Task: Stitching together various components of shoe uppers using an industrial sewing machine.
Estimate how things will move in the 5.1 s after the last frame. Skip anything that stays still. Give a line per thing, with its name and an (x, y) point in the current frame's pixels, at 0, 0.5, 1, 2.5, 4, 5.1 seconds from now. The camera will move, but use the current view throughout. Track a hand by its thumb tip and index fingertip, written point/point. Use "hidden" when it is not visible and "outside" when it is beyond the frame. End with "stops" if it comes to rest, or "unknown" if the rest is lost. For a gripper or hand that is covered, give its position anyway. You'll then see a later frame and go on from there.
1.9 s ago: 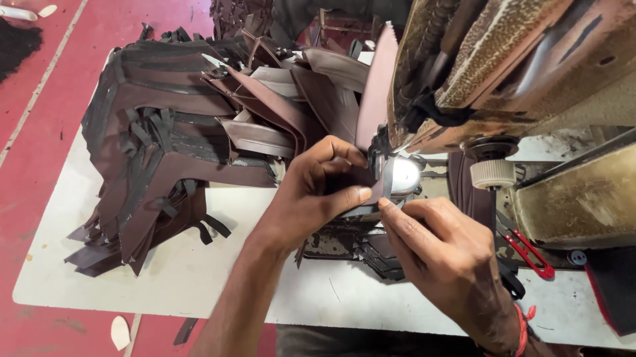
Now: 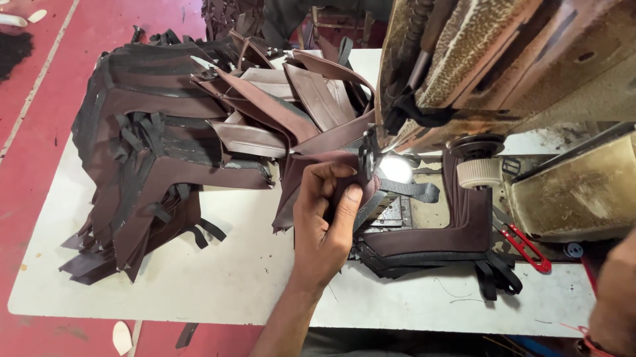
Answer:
brown L-shaped shoe upper piece: (353, 167) (353, 161) (347, 169) (352, 151) (321, 128) (321, 128)
brown L-shaped shoe upper piece: (471, 236) (471, 236) (471, 236) (464, 240) (365, 248) (354, 219)
left hand: (355, 188)/(349, 178) (356, 170)/(352, 159) (355, 187)/(348, 171) (361, 216)/(341, 191) (349, 182)/(331, 160) (362, 249)/(350, 225)

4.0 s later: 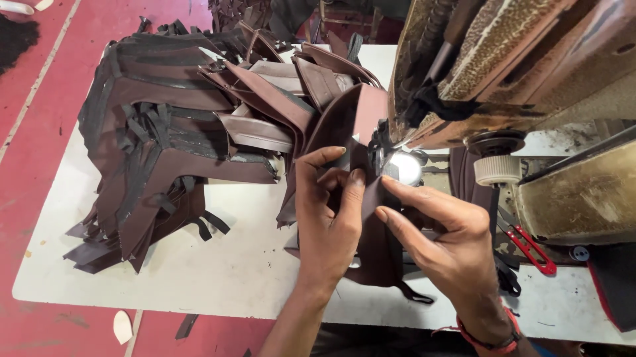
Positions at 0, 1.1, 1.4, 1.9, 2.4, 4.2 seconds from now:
brown L-shaped shoe upper piece: (376, 243) (366, 214) (367, 202) (372, 182) (371, 167) (366, 139)
left hand: (358, 177)/(340, 154) (369, 245)/(358, 221) (368, 227)/(357, 203) (368, 193)/(364, 171) (365, 171)/(359, 147) (369, 174)/(363, 164)
right hand: (383, 216)/(386, 179) (386, 200)/(385, 174) (384, 205)/(385, 174) (385, 223)/(383, 196) (397, 202)/(389, 180) unknown

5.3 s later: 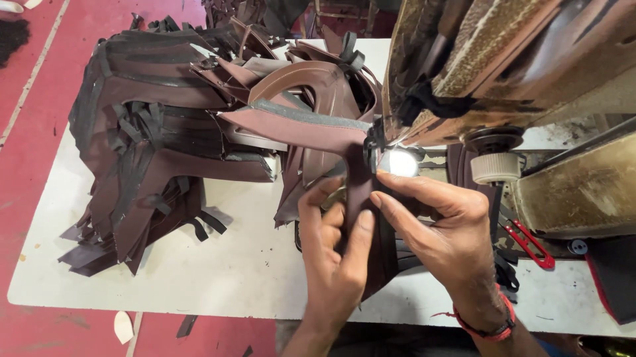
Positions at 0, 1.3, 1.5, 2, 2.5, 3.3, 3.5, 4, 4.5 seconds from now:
brown L-shaped shoe upper piece: (356, 149) (363, 139) (364, 133) (365, 105) (344, 58) stops
brown L-shaped shoe upper piece: (469, 188) (469, 188) (475, 242) (430, 259) (402, 263) (389, 257) (386, 251) (379, 230) (374, 203)
left hand: (363, 216)/(338, 181) (366, 208)/(349, 184) (367, 199)/(352, 177) (357, 179)/(346, 161) (367, 182)/(363, 167) (382, 272)/(367, 235) (378, 271)/(366, 235) (374, 244)/(361, 211) (372, 211)/(363, 184)
right hand: (378, 201)/(383, 173) (476, 197)/(500, 176) (471, 198)/(499, 179) (400, 260)/(413, 229) (391, 225)/(406, 188) (390, 202)/(388, 173) (389, 202)/(390, 173) (387, 201)/(386, 173) (388, 219)/(389, 179)

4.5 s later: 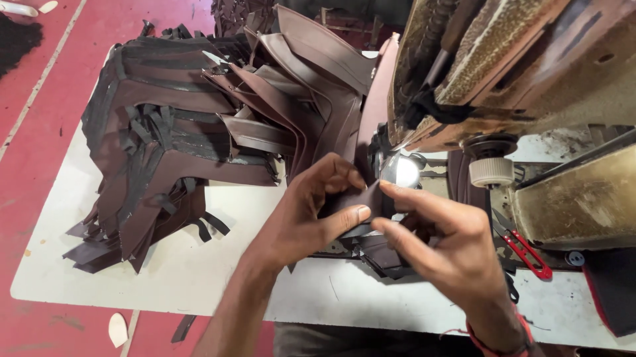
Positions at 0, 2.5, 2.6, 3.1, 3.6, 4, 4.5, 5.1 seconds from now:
brown L-shaped shoe upper piece: (366, 200) (356, 148) (357, 150) (364, 171) (362, 171) (364, 165) (363, 158) (363, 148)
brown L-shaped shoe upper piece: (472, 196) (472, 196) (472, 196) (472, 196) (472, 196) (472, 196) (463, 246) (394, 247)
left hand: (368, 214)/(360, 188) (368, 175)/(367, 163) (366, 172)/(364, 162) (361, 183)/(356, 168) (371, 243)/(348, 210) (373, 250)/(351, 219) (370, 226)/(351, 199) (355, 202)/(350, 177)

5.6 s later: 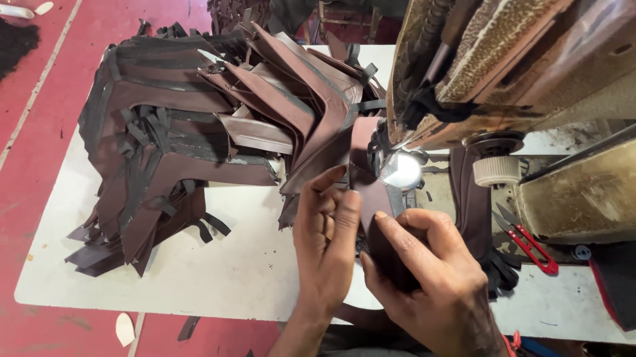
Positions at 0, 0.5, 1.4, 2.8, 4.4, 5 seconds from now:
brown L-shaped shoe upper piece: (386, 243) (369, 252) (368, 238) (362, 171) (354, 143) (355, 152)
left hand: (352, 195)/(345, 172) (358, 174)/(343, 149) (369, 261)/(357, 224) (359, 173)/(354, 147) (364, 177)/(356, 161) (361, 173)/(352, 160)
right hand: (370, 256)/(383, 211) (383, 223)/(388, 179) (382, 200)/(382, 175) (389, 206)/(383, 184) unknown

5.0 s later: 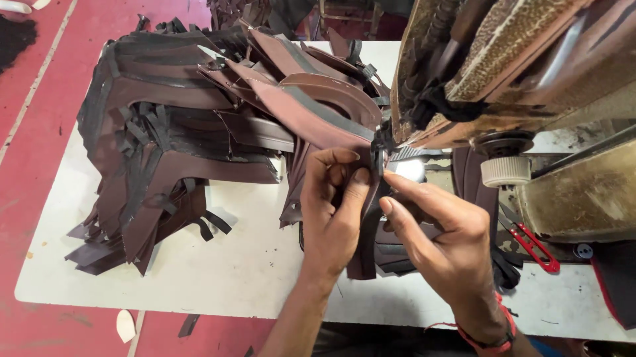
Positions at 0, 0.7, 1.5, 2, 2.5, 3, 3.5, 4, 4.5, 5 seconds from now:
brown L-shaped shoe upper piece: (358, 154) (368, 149) (368, 141) (366, 132) (353, 71) stops
brown L-shaped shoe upper piece: (477, 198) (477, 198) (477, 198) (480, 247) (397, 243) (383, 250) (386, 252) (382, 235) (376, 197) (384, 179)
left hand: (363, 175)/(354, 161) (372, 219)/(346, 184) (365, 221)/(348, 197) (368, 195)/(353, 176) (354, 191)/(339, 168) (364, 173)/(361, 161) (383, 259)/(366, 220) (379, 252)/(368, 218) (371, 224)/(363, 196) (373, 190)/(369, 164)
right hand: (387, 207)/(391, 171) (390, 199)/(389, 172) (481, 189)/(505, 185) (490, 204)/(514, 180) (377, 253)/(386, 212) (390, 224)/(393, 180) (391, 204)/(391, 172) (391, 202)/(391, 172) (391, 213)/(392, 175) (391, 220)/(391, 189)

